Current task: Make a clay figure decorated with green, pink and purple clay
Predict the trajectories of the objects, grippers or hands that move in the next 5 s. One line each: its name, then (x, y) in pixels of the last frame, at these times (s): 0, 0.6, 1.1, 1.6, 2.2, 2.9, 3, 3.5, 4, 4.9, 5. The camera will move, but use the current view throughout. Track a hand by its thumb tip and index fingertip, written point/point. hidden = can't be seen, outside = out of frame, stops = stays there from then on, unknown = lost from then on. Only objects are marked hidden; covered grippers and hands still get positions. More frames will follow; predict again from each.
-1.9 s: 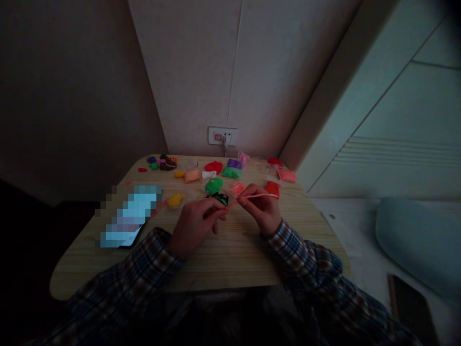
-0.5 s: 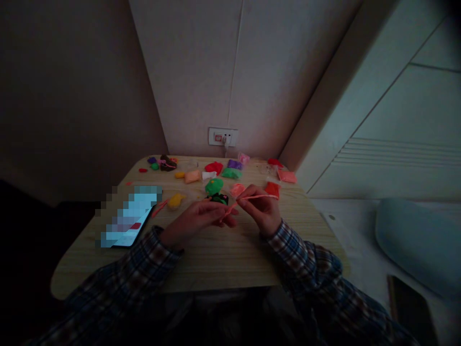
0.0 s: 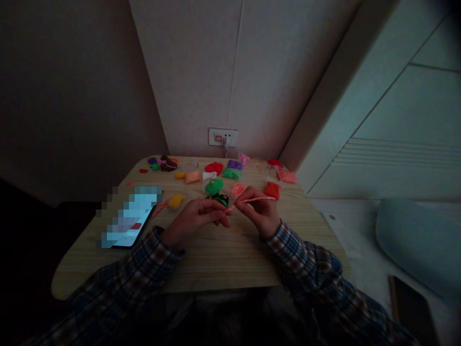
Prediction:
thin pink clay strip: (236, 204) (235, 205) (234, 208) (232, 208) (231, 211) (230, 214) (230, 212) (229, 211) (232, 212) (242, 202) (242, 201)
left hand: (228, 214)/(230, 216) (229, 214)/(231, 217) (230, 213)/(228, 221) (230, 215)/(225, 221) (232, 215)/(230, 220) (231, 218)/(229, 220) (230, 216)/(229, 219) (232, 215)/(229, 218) (233, 214)/(233, 218) (236, 220)/(239, 209) (232, 216)/(231, 205)
right hand: (236, 204)/(236, 206) (234, 206)/(235, 208) (230, 211)/(231, 214) (231, 211)/(230, 208) (232, 211)/(231, 209) (231, 213)/(233, 214) (231, 214)/(230, 210) (232, 211)/(232, 211) (233, 210)/(236, 212) (257, 188)/(256, 192) (260, 188)/(260, 192)

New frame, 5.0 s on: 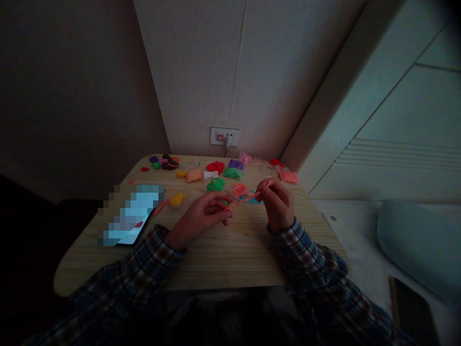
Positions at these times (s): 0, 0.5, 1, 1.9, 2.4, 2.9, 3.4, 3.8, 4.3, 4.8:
thin pink clay strip: (243, 200) (231, 205) (226, 213) (225, 226) (226, 228) (223, 228) (223, 223) (225, 225) stops
left hand: (234, 214)/(232, 204) (230, 209)/(229, 206) (230, 209)/(231, 220) (237, 223)/(237, 230) (237, 220)/(238, 227) (238, 221)/(233, 228) (237, 216)/(234, 223) (238, 217)/(236, 223) stops
right hand: (263, 187)/(262, 191) (247, 196)/(242, 198) (251, 196)/(237, 197) (237, 217)/(236, 217) (236, 215)/(235, 215) (236, 216)/(236, 218) (237, 214)/(235, 213) (238, 210)/(237, 211) (236, 211)/(237, 213) (236, 214)/(234, 213)

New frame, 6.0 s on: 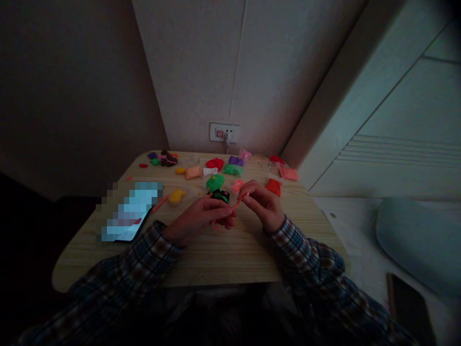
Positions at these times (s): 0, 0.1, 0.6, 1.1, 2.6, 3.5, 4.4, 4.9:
left hand: (234, 210)/(236, 219) (234, 211)/(234, 217) (231, 208)/(233, 211) (231, 204)/(232, 210) (229, 204)/(228, 204) stops
right hand: (243, 198)/(240, 201) (242, 199)/(240, 201) (245, 196)/(242, 199) (252, 199)/(235, 199) (231, 205)/(233, 205) stops

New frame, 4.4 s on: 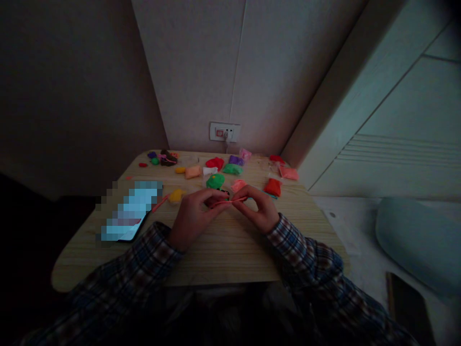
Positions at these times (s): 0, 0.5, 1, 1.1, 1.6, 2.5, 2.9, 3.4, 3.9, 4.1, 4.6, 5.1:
thin pink clay strip: (230, 202) (231, 202) (232, 202) (232, 202) (230, 203) (230, 204) (229, 204) (230, 204) (227, 204) (229, 202) (226, 208) (226, 235)
left hand: (230, 204)/(228, 199) (230, 204)/(228, 201) (230, 205)/(230, 202) (231, 206)/(229, 203) (230, 206)/(229, 206) (229, 207)/(229, 208) (229, 209)/(229, 204) (228, 206)/(228, 208) (231, 205)/(228, 205) (230, 205)/(228, 204) (222, 210)/(225, 208) (218, 233)/(218, 231)
right hand: (233, 202)/(233, 203) (232, 203)/(234, 204) (231, 204)/(233, 205) (232, 204)/(234, 205) (231, 205)/(233, 205) (231, 205)/(233, 207) (231, 204)/(234, 207) (231, 205)/(234, 208) (231, 204)/(233, 208) (234, 202)/(234, 206) (231, 201)/(232, 201) (214, 194)/(218, 188)

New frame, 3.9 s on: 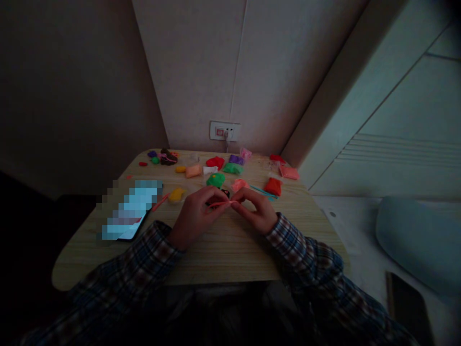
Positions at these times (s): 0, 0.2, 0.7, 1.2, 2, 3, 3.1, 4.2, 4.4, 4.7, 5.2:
thin pink clay strip: (228, 203) (229, 201) (227, 207) (226, 234) (224, 244) (227, 234) (227, 232) (223, 231) (224, 230) (233, 230) (234, 231)
black clay figure with green top: (217, 185) (217, 185) (217, 185) (216, 191) (223, 207) stops
left hand: (231, 204)/(229, 204) (230, 204)/(228, 203) (222, 209)/(225, 207) (218, 232)/(218, 230) (222, 245)/(222, 247) (209, 231)/(211, 232) (208, 230)/(211, 231) (204, 234)/(212, 227) (215, 254)/(223, 234) (217, 254)/(225, 240) (214, 255)/(223, 244)
right hand: (231, 203)/(233, 207) (234, 201)/(234, 205) (232, 201)/(232, 200) (214, 193)/(218, 187) (233, 217)/(238, 209) (246, 233)/(242, 236) (246, 233)/(243, 235) (243, 243)/(232, 230) (237, 245)/(230, 227) (254, 227)/(243, 215) (261, 198)/(261, 196)

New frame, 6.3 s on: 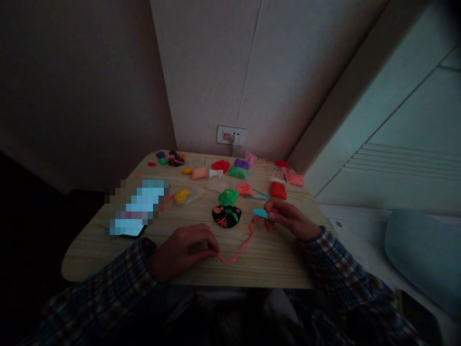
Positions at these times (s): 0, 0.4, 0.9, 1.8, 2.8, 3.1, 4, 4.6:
thin pink clay strip: (236, 257) (244, 262) (236, 261) (231, 260) (232, 257) (232, 257) (237, 263) (237, 263)
blue plastic clay knife: (267, 214) (246, 243) (241, 240) (229, 244) (227, 246) (228, 243) (230, 242) (227, 247)
left hand: (217, 251)/(217, 255) (213, 242)/(213, 244) (209, 237)/(210, 238) (206, 236)/(210, 238) (207, 233)/(211, 236) (206, 234)/(211, 236) (199, 227)/(205, 227) (200, 227)/(205, 228)
right hand: (267, 216)/(268, 217) (252, 239)/(254, 238) (242, 234)/(247, 234) (239, 237)/(238, 234) (236, 250)/(224, 247) (237, 248)/(224, 246) (240, 244)/(226, 244) (241, 244)/(226, 244)

